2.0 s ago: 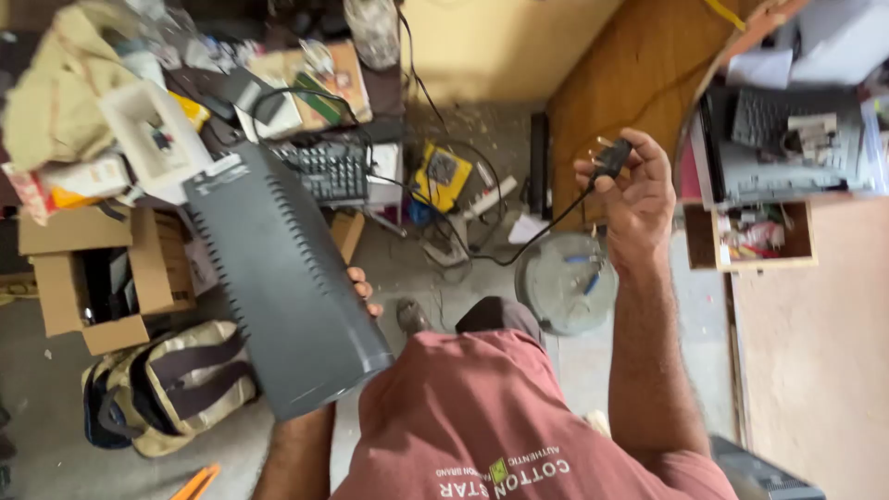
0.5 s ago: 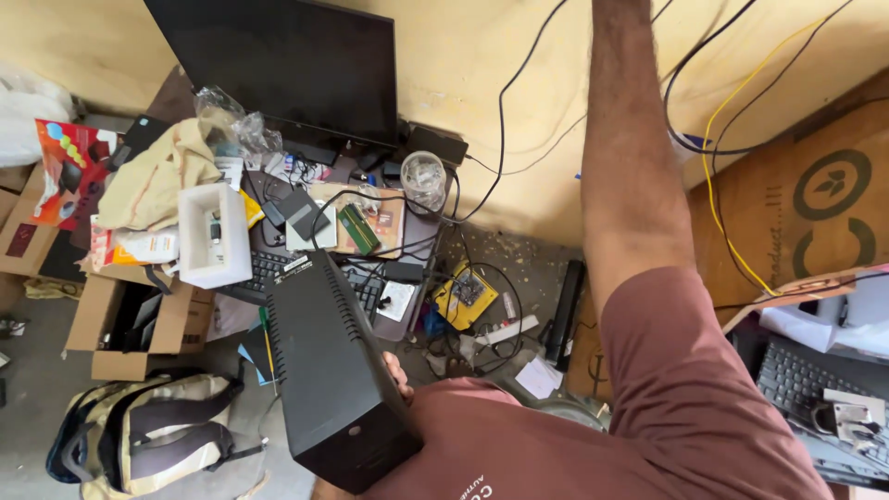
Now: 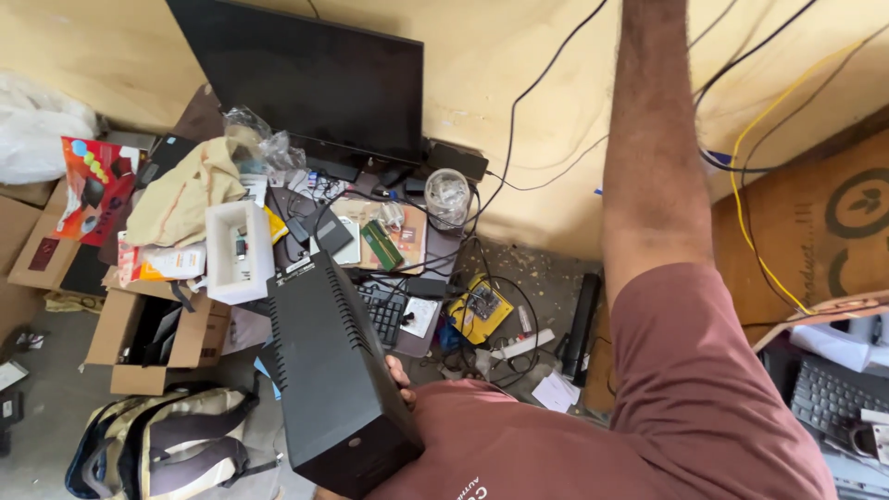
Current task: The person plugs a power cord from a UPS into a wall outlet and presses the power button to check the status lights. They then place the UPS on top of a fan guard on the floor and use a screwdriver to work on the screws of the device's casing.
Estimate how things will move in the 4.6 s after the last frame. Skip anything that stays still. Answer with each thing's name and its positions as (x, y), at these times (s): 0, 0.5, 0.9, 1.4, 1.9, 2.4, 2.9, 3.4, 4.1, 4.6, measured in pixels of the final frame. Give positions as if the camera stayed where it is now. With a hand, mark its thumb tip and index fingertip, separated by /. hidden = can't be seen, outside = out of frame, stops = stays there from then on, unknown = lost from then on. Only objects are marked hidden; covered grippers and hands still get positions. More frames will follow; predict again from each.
black UPS unit: (340, 372) (348, 353) (375, 343) (380, 356) (371, 362) (353, 363) (351, 359) stops
left hand: (365, 372)/(392, 370) (368, 364)/(393, 366) (348, 340)/(400, 326) (330, 352)/(396, 328) (328, 358)/(393, 335) (318, 363)/(376, 336) stops

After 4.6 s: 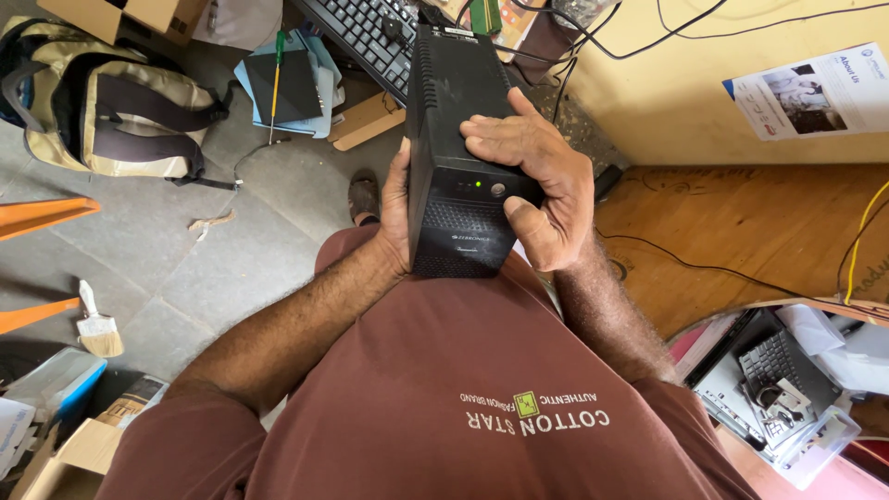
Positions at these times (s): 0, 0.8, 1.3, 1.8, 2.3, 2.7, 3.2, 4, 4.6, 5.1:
black UPS unit: (463, 151) (466, 151) (473, 150) (487, 138) (508, 148) (516, 152) (487, 146) (534, 180) (537, 148) (452, 166)
left hand: (402, 141)/(473, 145) (407, 140)/(479, 151) (407, 136)/(483, 140) (455, 152)/(493, 147) (489, 173)/(484, 114) (492, 178)/(491, 115) (455, 158)/(485, 137) (523, 251)/(512, 156) (472, 235)/(492, 123) (383, 198)/(436, 144)
right hand: (513, 209)/(477, 146) (514, 204)/(483, 144) (561, 201)/(513, 133) (539, 184)/(570, 97) (545, 209)/(592, 107) (547, 218)/(606, 114) (511, 215)/(584, 105) (531, 262)/(558, 176) (492, 271)/(549, 187) (470, 274)/(542, 189)

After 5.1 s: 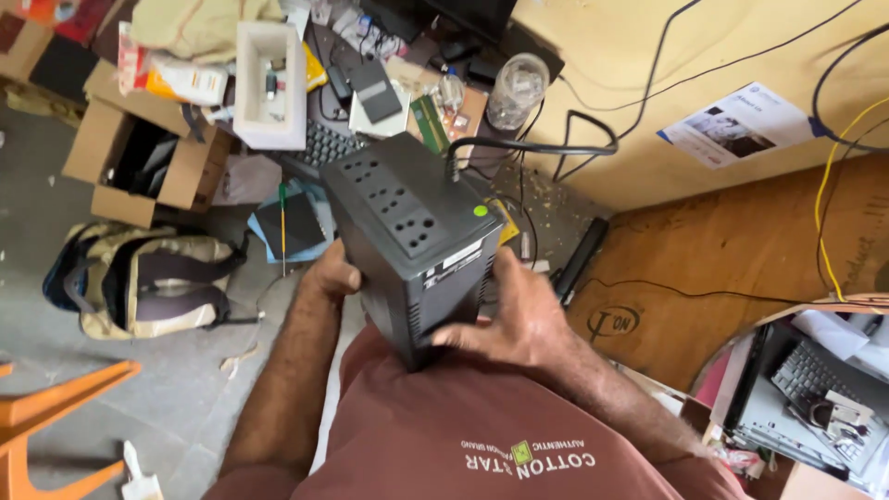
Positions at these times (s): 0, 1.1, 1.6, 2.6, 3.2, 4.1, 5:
black UPS unit: (414, 243) (407, 240) (418, 165) (440, 223) (437, 235) (460, 238) (451, 249)
left hand: (360, 285)/(401, 225) (359, 261)/(401, 214) (346, 186)/(402, 175) (384, 211)/(441, 217) (379, 219)/(438, 224) (400, 215)/(471, 234) (397, 226)/(465, 239)
right hand: (447, 337)/(494, 246) (467, 292)/(494, 170) (506, 293)/(485, 211) (496, 263)/(501, 220) (491, 261)/(496, 221) (482, 264)/(499, 220) (488, 242)/(482, 221)

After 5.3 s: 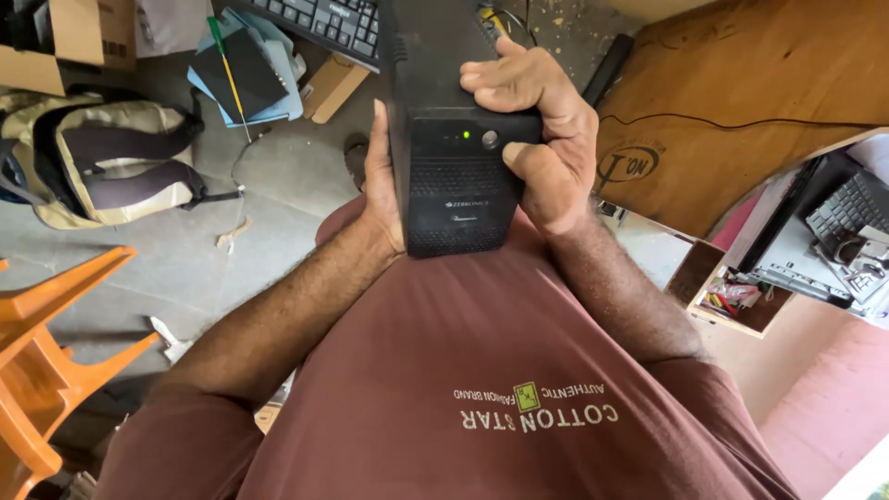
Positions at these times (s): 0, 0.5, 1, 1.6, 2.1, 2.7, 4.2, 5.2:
black UPS unit: (451, 128) (444, 130) (448, 137) (450, 132) (451, 130) (449, 130) (452, 127) (417, 149)
left hand: (374, 100)/(471, 104) (376, 103)/(466, 111) (382, 111)/(472, 117) (380, 106)/(472, 114) (378, 106)/(471, 111) (378, 106)/(471, 112) (377, 112)/(464, 116) (358, 154)/(415, 128)
right hand: (520, 157)/(491, 105) (495, 136)/(483, 104) (487, 125)/(476, 100) (495, 131)/(480, 93) (513, 150)/(480, 94) (511, 152)/(479, 96) (515, 151)/(490, 105) outside

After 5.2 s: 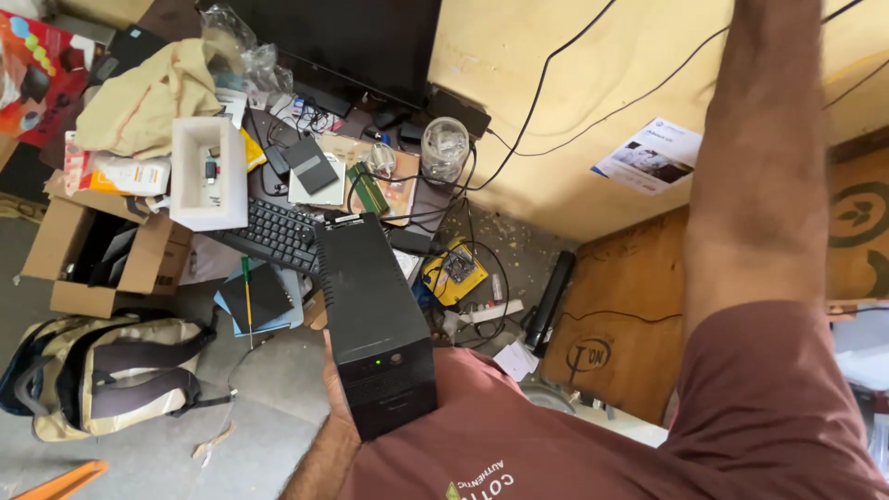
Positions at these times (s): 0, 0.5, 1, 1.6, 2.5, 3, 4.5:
black UPS unit: (375, 322) (371, 323) (370, 331) (360, 369) outside outside outside
black power cord plug: hidden hidden hidden (663, 362) outside outside outside
left hand: (327, 329)/(373, 306) (324, 329)/(369, 307) (324, 342)/(375, 318) (301, 366)/(374, 360) outside outside outside

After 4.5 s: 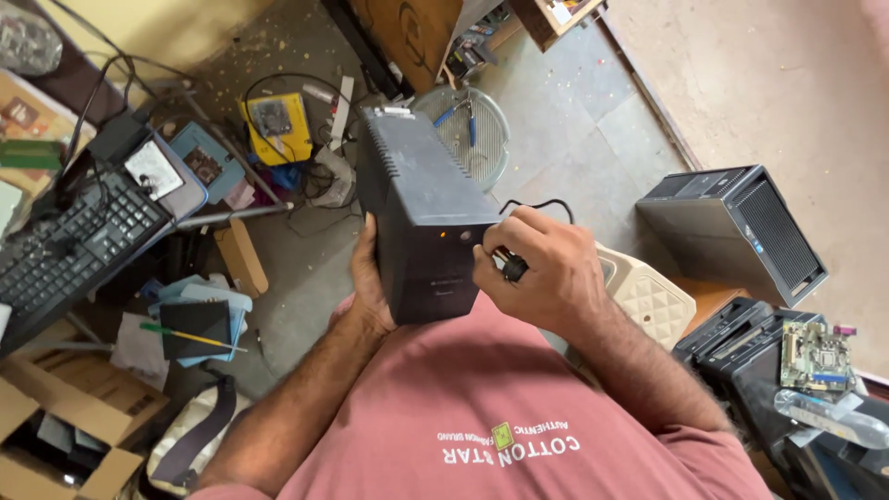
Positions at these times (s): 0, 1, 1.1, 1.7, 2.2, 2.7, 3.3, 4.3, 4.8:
black UPS unit: (425, 215) (381, 205) (380, 203) (372, 198) (374, 199) (365, 212) (367, 204) (385, 190) (402, 195)
black power cord plug: (511, 265) (452, 224) (443, 215) (434, 201) (483, 267) (440, 255) (522, 158) (518, 197) hidden
left hand: (365, 215)/(421, 206) (327, 223)/(383, 192) (324, 222)/(379, 189) (318, 221)/(375, 185) (321, 221)/(370, 184) (319, 226)/(363, 190) (316, 221)/(374, 193) (351, 192)/(414, 186) (367, 197)/(426, 189)
right hand: (480, 253)/(497, 248) (417, 229)/(432, 219) (414, 224)/(419, 207) (420, 222)/(409, 199) (461, 298)/(458, 288) (418, 268)/(420, 253) (485, 175)/(490, 164) (496, 210)/(491, 184) (491, 186)/(513, 145)

